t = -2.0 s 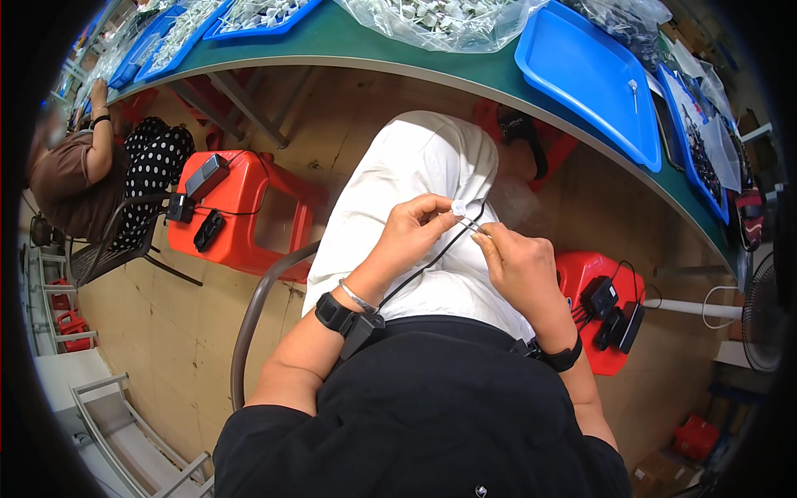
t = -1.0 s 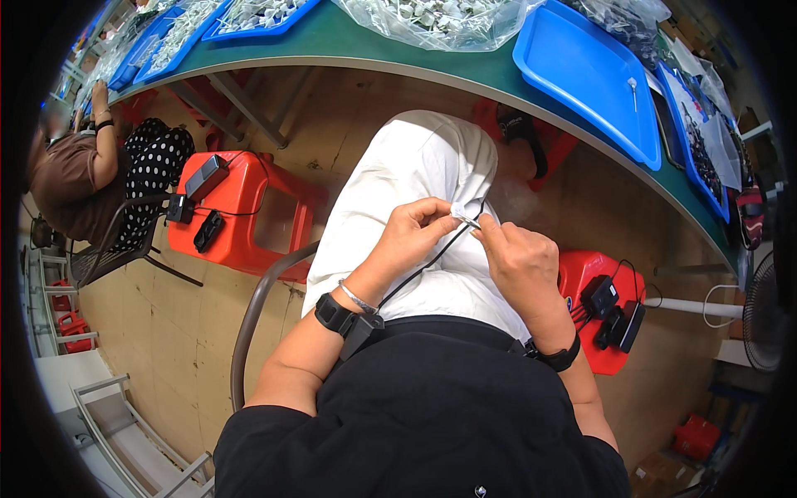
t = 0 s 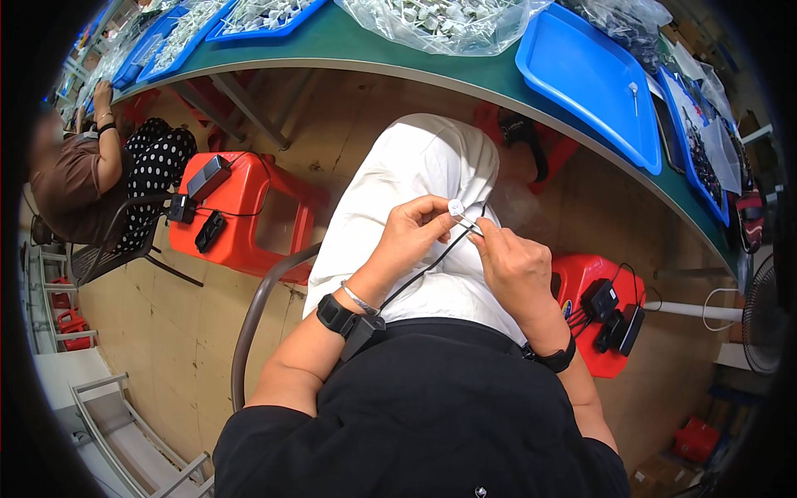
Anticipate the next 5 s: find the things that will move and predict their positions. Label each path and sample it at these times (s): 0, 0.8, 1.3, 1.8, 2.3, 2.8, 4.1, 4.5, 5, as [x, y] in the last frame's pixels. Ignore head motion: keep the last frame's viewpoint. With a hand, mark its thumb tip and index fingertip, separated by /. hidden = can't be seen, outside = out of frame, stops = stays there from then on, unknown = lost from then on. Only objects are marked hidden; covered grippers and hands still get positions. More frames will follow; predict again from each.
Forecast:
right hand: [473, 240]/[486, 225] [475, 238]/[483, 223] [476, 234]/[486, 217] [475, 237]/[486, 219] [476, 236]/[486, 226] [476, 236]/[485, 229] [469, 246]/[474, 246] [474, 237]/[485, 234] [473, 238]/[473, 247]

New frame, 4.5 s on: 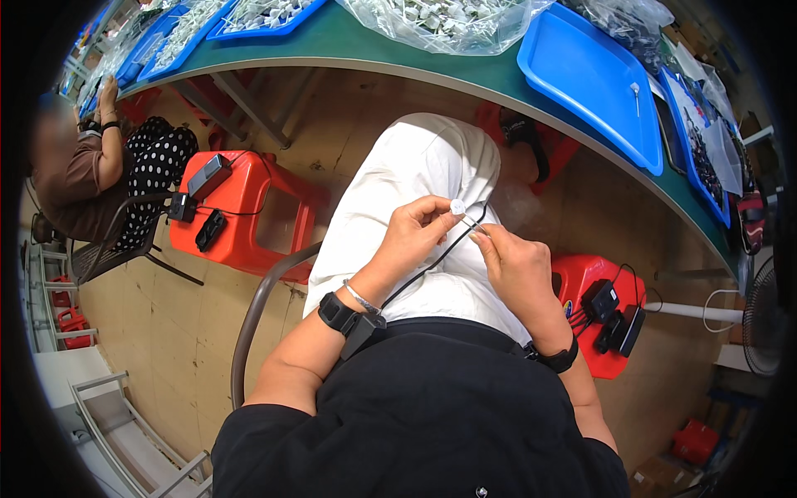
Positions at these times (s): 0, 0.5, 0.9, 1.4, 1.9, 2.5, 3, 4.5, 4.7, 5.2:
left hand: [458, 216]/[461, 213] [455, 216]/[459, 212] [459, 220]/[460, 217] [459, 223]/[460, 218] [459, 222]/[459, 219] [461, 224]/[463, 222] [457, 228]/[458, 229] [452, 220]/[456, 216] stops
right hand: [474, 237]/[486, 234] [474, 238]/[474, 247] [476, 238]/[466, 256] [476, 240]/[467, 263] [479, 240]/[476, 246] [478, 236]/[488, 221] [485, 234]/[490, 221] [473, 237]/[467, 247] stops

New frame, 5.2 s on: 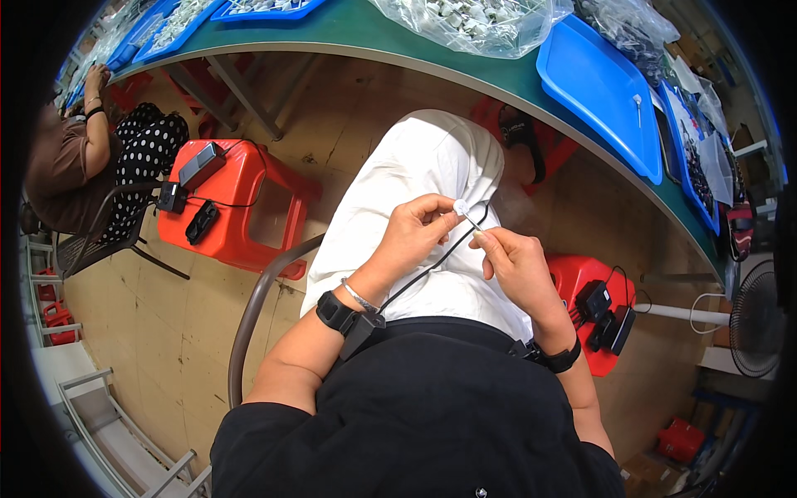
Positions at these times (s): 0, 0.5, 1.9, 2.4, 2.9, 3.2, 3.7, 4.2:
right hand: [481, 234]/[473, 248] [484, 234]/[490, 240] [478, 244]/[493, 253] [478, 239]/[493, 240] [473, 237]/[490, 239] [475, 237]/[490, 235] [482, 242]/[502, 252] [478, 239]/[494, 244]

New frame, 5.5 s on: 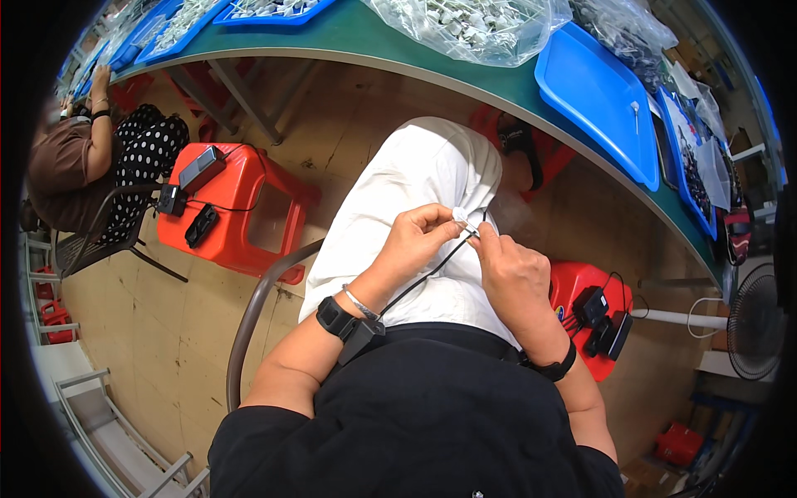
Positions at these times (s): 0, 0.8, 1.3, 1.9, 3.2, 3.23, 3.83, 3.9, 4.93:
metal tweezers: [477, 233] [478, 232] [485, 237] [480, 238] [490, 222] [492, 223] [491, 234] [492, 235] [504, 221]
left hand: [462, 226]/[463, 224] [461, 226]/[462, 226] [460, 222]/[468, 215] [464, 225]/[470, 218] [471, 225]/[481, 218] [471, 224]/[482, 218] [463, 231]/[470, 216] stops
right hand: [474, 244]/[489, 235] [479, 243]/[490, 222] [479, 246]/[487, 232] [479, 246]/[489, 245] [475, 232]/[465, 222] [475, 231]/[462, 223] [474, 236]/[471, 248] [474, 238]/[472, 248] [492, 228]/[495, 209]

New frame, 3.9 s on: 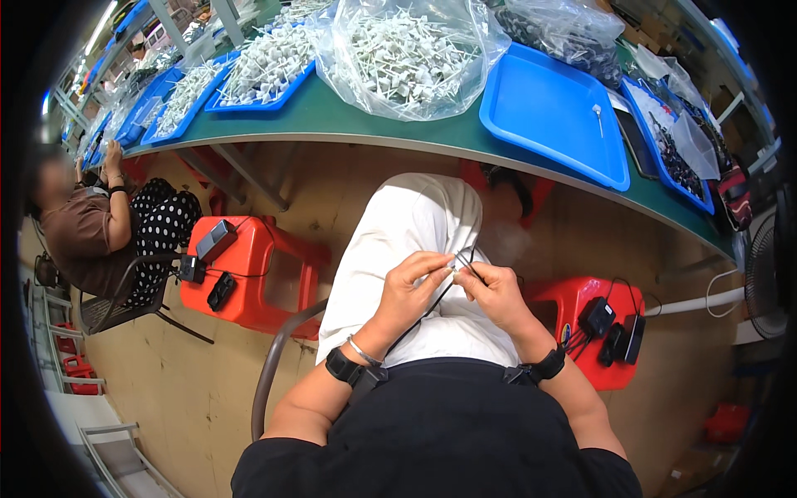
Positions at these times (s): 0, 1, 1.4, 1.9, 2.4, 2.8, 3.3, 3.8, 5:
metal tweezers: [474, 271] [481, 257] [462, 275] stops
right hand: [458, 276]/[459, 286] [470, 265]/[471, 247] [462, 286]/[465, 271] [459, 287]/[462, 271] [460, 285]/[464, 267] [461, 283]/[465, 265] [463, 285]/[470, 283] [465, 284]/[478, 290] [467, 280]/[466, 283]

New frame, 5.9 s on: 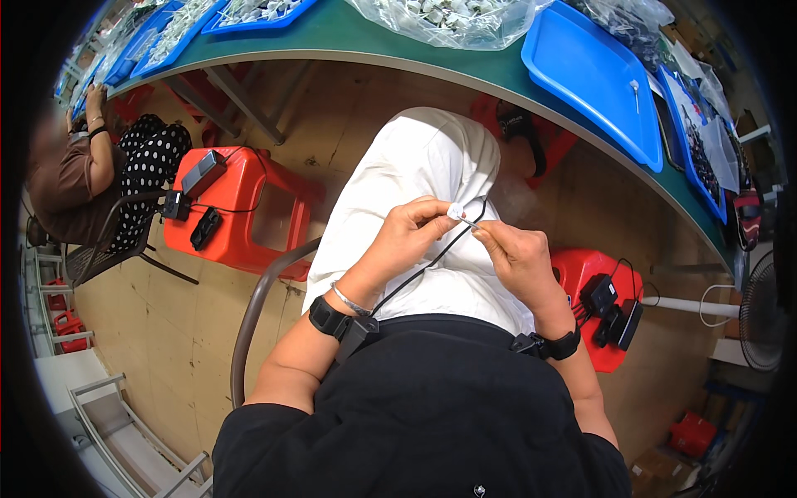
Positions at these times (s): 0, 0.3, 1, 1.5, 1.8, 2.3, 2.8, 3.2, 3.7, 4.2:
right hand: [476, 234]/[482, 230] [484, 240]/[496, 235] [477, 237]/[491, 225] [478, 236]/[490, 219] [478, 236]/[490, 220] [478, 236]/[490, 219] [478, 235]/[490, 221] [475, 237]/[488, 222] [475, 238]/[487, 220] [478, 236]/[489, 216]

